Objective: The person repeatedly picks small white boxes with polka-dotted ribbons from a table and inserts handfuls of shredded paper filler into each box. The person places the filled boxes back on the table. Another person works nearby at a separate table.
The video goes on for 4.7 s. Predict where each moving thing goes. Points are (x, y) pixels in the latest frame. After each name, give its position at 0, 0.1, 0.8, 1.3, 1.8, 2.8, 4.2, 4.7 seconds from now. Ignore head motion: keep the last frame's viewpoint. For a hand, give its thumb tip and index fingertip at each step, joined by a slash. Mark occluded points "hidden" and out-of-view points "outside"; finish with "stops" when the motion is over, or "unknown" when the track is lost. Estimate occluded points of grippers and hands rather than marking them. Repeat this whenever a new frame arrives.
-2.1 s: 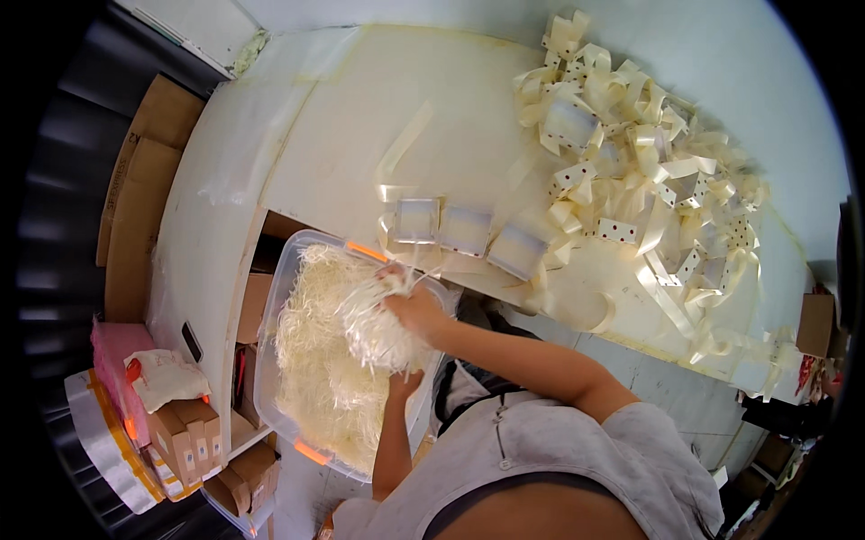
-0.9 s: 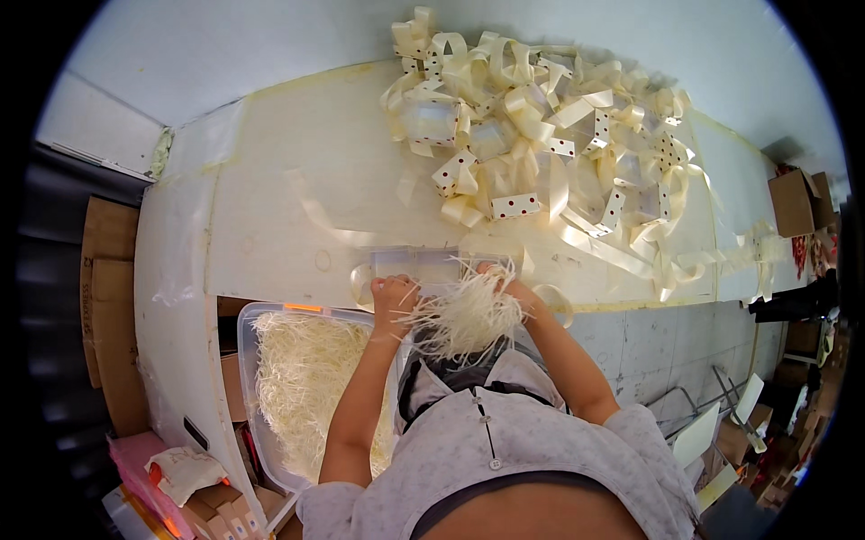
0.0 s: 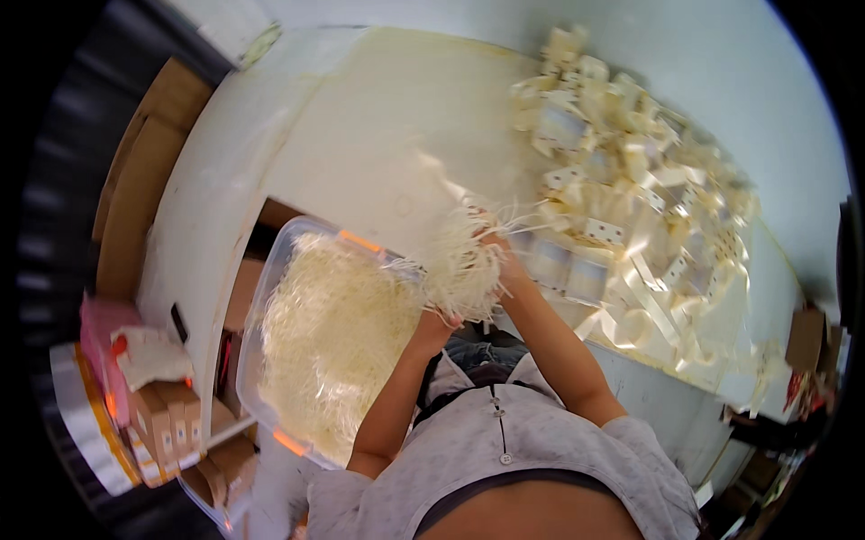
handful of shredded paper: (459, 267) (416, 276) (361, 293) (388, 280) (394, 273) (379, 284) (372, 287) (365, 282)
left hand: (454, 305)/(448, 281) (421, 307)/(417, 296) (371, 348)/(364, 335) (396, 337)/(390, 320) (397, 341)/(385, 322) (380, 353)/(387, 347) (409, 284)/(406, 263) (364, 281)/(374, 271)
right hand: (473, 227)/(465, 218) (421, 236)/(413, 228) (356, 256)/(352, 250) (385, 227)/(382, 224) (392, 217)/(386, 222) (385, 225)/(382, 231) (399, 294)/(395, 276) (384, 304)/(380, 277)

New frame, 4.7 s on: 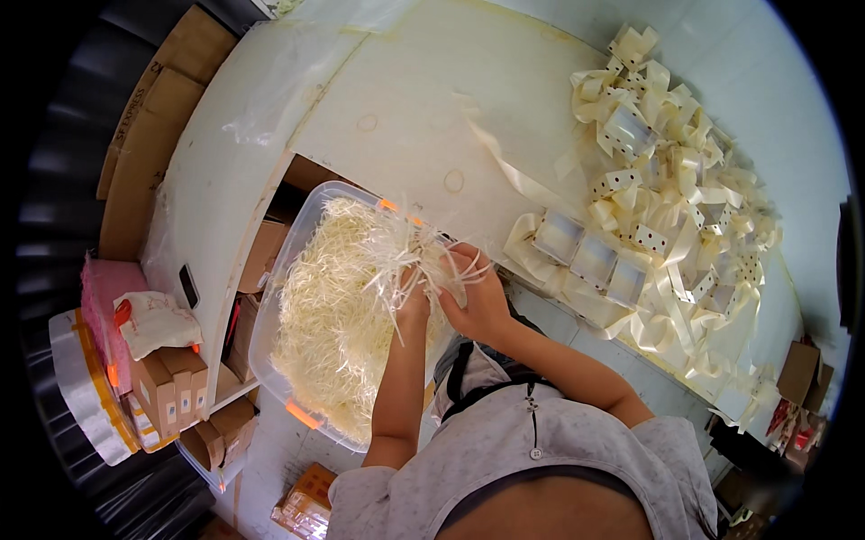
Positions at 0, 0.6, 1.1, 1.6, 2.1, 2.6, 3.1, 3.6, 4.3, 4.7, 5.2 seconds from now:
handful of shredded paper: (419, 263) (429, 295) (437, 262) (438, 240) (442, 258) (491, 268) (540, 244) (655, 275) (638, 285) (612, 281) (618, 282)
left hand: (413, 260)/(421, 249) (418, 276)/(422, 261) (432, 300)/(406, 274) (443, 258)/(431, 230) (406, 238)/(426, 227) (464, 231)/(473, 225) (529, 220)/(535, 219) (643, 277)/(650, 266) (553, 274)/(562, 268) (495, 280)/(501, 278) (487, 291)/(493, 288)
right hand: (444, 291)/(445, 263) (407, 272)/(399, 261) (445, 215)/(441, 212) (433, 245)/(445, 221) (457, 275)/(475, 233) (503, 295)/(514, 256) (544, 246)/(547, 230) (666, 272)/(661, 267) (645, 299)/(644, 289) (617, 292)/(612, 284) (620, 291)/(617, 291)

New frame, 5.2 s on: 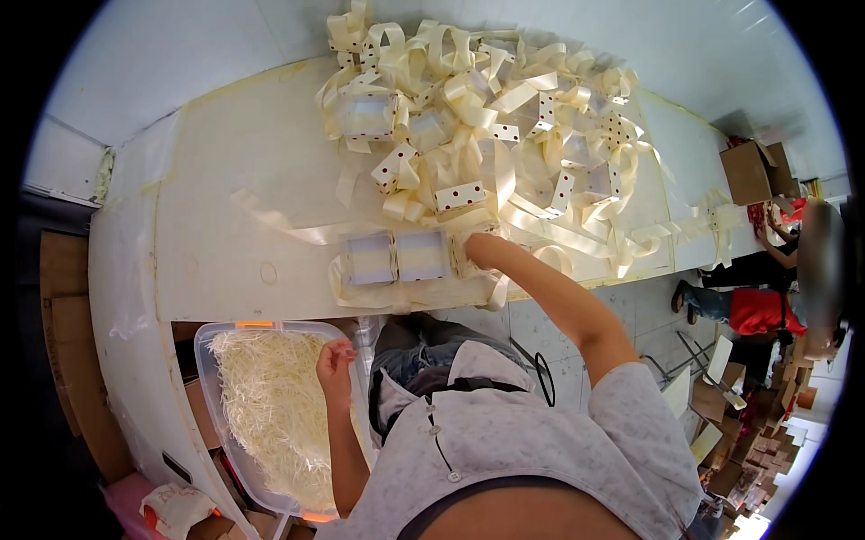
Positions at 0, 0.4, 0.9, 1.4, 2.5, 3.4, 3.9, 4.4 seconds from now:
handful of shredded paper: hidden hidden hidden hidden (314, 394) (278, 422) (266, 406) (245, 401)
left hand: (342, 349)/(347, 343) (345, 363)/(348, 354) (330, 374)/(327, 365) (354, 404)/(326, 396) (318, 406)/(311, 403) (266, 418)/(247, 402) (291, 426)/(280, 418) (311, 453)/(286, 450)
right hand: (478, 257)/(476, 258) (524, 245)/(517, 236) (492, 291)/(494, 292) (485, 252)/(480, 247) (485, 249)/(480, 247) (271, 426)/(240, 411) (249, 399)/(244, 390) (224, 380)/(220, 382)

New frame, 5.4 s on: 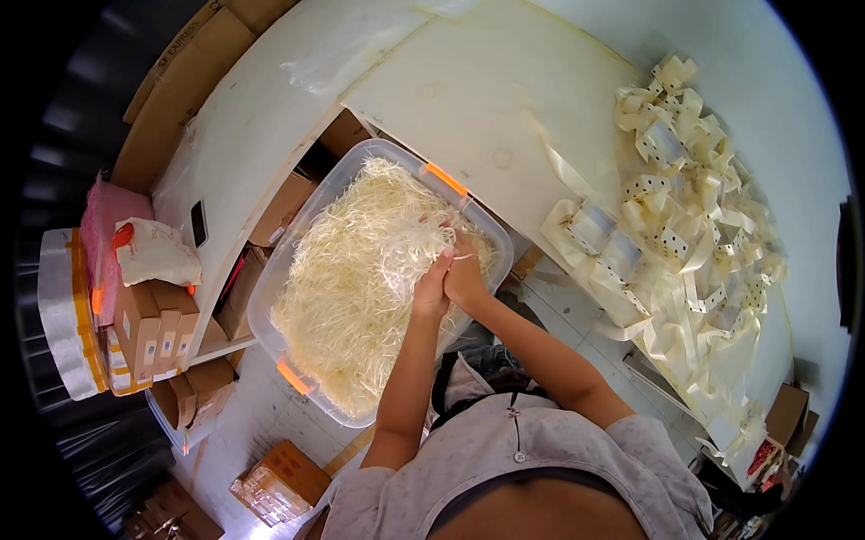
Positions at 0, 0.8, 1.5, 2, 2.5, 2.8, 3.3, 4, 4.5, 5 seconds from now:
handful of shredded paper: (416, 252) (435, 297) (570, 217) (613, 192) (619, 225) (656, 249) (621, 258) (614, 257) (638, 249) (638, 249)
left hand: (440, 250)/(444, 237) (442, 283)/(444, 269) (494, 251)/(482, 224) (616, 207)/(599, 172) (620, 208)/(626, 209) (644, 252)/(659, 248) (612, 227)/(631, 217) (526, 242)/(538, 235) (429, 304)/(400, 288) (415, 299)/(404, 283)
right hand: (437, 259)/(438, 237) (412, 274)/(408, 268) (584, 189)/(571, 189) (598, 190)/(599, 186) (600, 214)/(590, 213) (633, 252)/(634, 246) (603, 264)/(610, 247) (608, 268)/(605, 264) (639, 268)/(631, 256) (695, 277)/(693, 266)

